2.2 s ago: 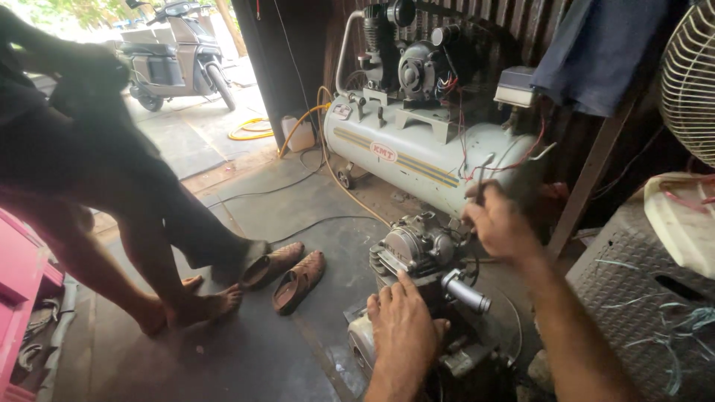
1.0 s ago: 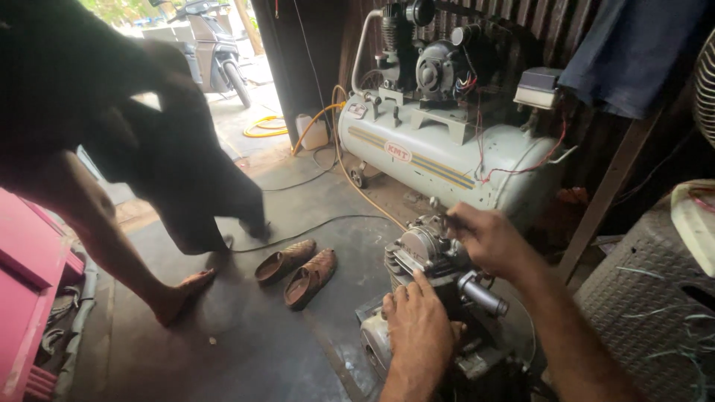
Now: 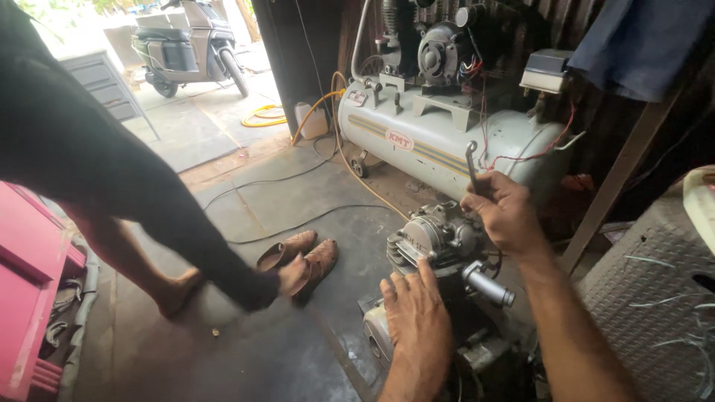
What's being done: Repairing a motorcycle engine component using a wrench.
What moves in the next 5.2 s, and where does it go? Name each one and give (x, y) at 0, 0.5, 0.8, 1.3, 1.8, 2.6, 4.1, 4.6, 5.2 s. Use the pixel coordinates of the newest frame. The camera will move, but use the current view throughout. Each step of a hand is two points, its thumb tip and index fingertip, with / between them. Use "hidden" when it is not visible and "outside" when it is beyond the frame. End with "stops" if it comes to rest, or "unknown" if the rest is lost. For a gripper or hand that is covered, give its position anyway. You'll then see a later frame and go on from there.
silver double-ended ring wrench: (476, 188) (480, 184) (504, 180) (511, 192) (513, 189) (487, 191) (513, 214) (512, 215) (510, 220)
left hand: (430, 300)/(416, 257) (431, 299)/(420, 259) (455, 329)/(417, 258) (455, 327)/(419, 262) (458, 314)/(421, 269) (456, 320)/(416, 260) (457, 329)/(414, 256) (455, 333)/(415, 257) (458, 340)/(414, 262)
right hand: (467, 198)/(467, 191) (473, 193)/(474, 186) (493, 191)/(492, 177) (499, 200)/(498, 192) (502, 197)/(499, 192) (482, 196)/(480, 193) (510, 205)/(527, 196) (489, 228)/(507, 227) (491, 215)/(502, 218)

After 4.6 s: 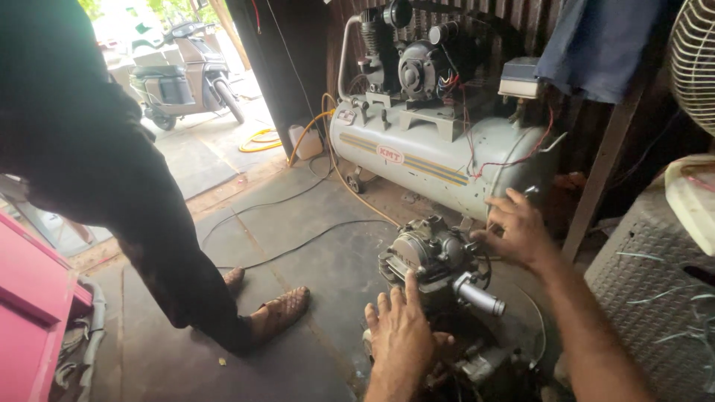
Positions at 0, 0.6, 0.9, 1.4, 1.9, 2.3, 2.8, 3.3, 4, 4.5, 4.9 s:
silver double-ended ring wrench: (498, 220) (497, 225) (501, 224) (502, 226) (506, 233) (522, 230) (504, 239) (499, 252) (490, 257) (486, 261) (487, 263)
left hand: (449, 343)/(404, 270) (454, 350)/(404, 275) (455, 348)/(406, 272) (457, 348)/(404, 273) (463, 350)/(405, 274) (460, 351)/(407, 278) (460, 346)/(406, 276) (458, 345)/(405, 276) (447, 269)/(415, 268) stops
right hand: (477, 235)/(496, 232) (476, 222)/(490, 223) (479, 211)/(492, 227) (483, 211)/(495, 233) (487, 217)/(498, 242) (506, 211)/(518, 232) (467, 243)/(495, 252) (463, 248)/(493, 255) (478, 255)/(513, 255) (480, 255)/(515, 264) (483, 255)/(513, 270)

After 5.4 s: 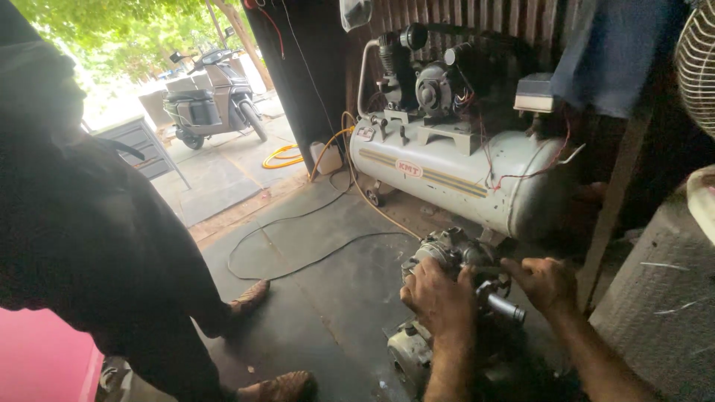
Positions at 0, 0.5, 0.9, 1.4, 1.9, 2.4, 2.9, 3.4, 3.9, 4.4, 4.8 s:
silver double-ended ring wrench: (503, 269) (506, 270) (517, 270) (513, 255) (523, 237) (506, 246) (502, 248) stops
left hand: (470, 270)/(437, 267) (469, 271)/(433, 265) (472, 288)/(444, 270) (469, 273)/(443, 268) (472, 273)/(444, 268) (468, 270)/(442, 267) (468, 269)/(441, 266) (467, 271)/(437, 269) (466, 269)/(440, 269) (465, 277)/(437, 267) (463, 277)/(435, 270)
right hand: (504, 262)/(531, 281) (504, 262)/(530, 283) (517, 259)/(549, 277) (509, 256)/(554, 246) (541, 199)/(552, 185) (510, 219)/(513, 223) (497, 233)/(513, 243) (498, 233)/(511, 244) (500, 237)/(512, 247) (500, 236)/(522, 216) (521, 223)/(521, 222)

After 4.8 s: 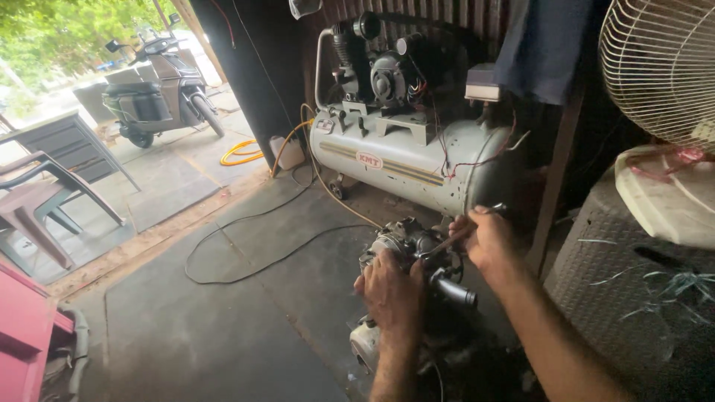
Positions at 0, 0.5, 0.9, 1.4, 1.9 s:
silver double-ended ring wrench: (459, 234) (479, 219) (473, 278) outside outside
left hand: (420, 264)/(393, 259) (384, 296)/(364, 267) (397, 352)/(381, 328) outside outside
right hand: (475, 206)/(475, 205) (493, 173)/(481, 184) (449, 266)/(458, 278) outside outside

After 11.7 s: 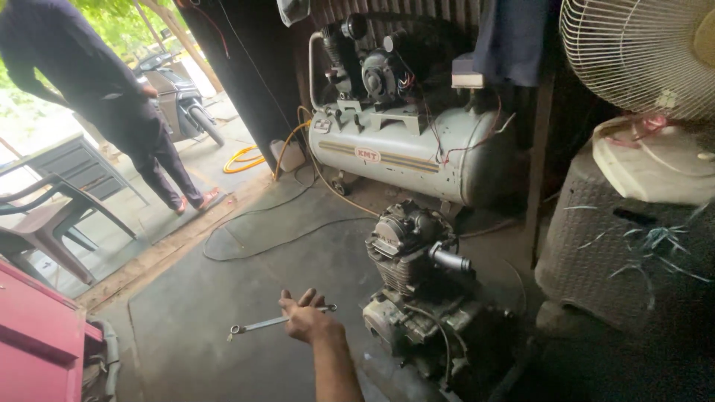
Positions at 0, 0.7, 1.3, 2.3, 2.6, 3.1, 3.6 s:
silver double-ended ring wrench: (283, 319) (289, 345) (330, 327) (364, 263) (476, 303) (504, 244) (499, 270)
left hand: (280, 303)/(285, 291) (284, 328)/(291, 316) (318, 273)/(323, 260) (368, 272)/(379, 270) (461, 334)/(459, 326) (405, 318)/(403, 309) (378, 313)/(365, 318)

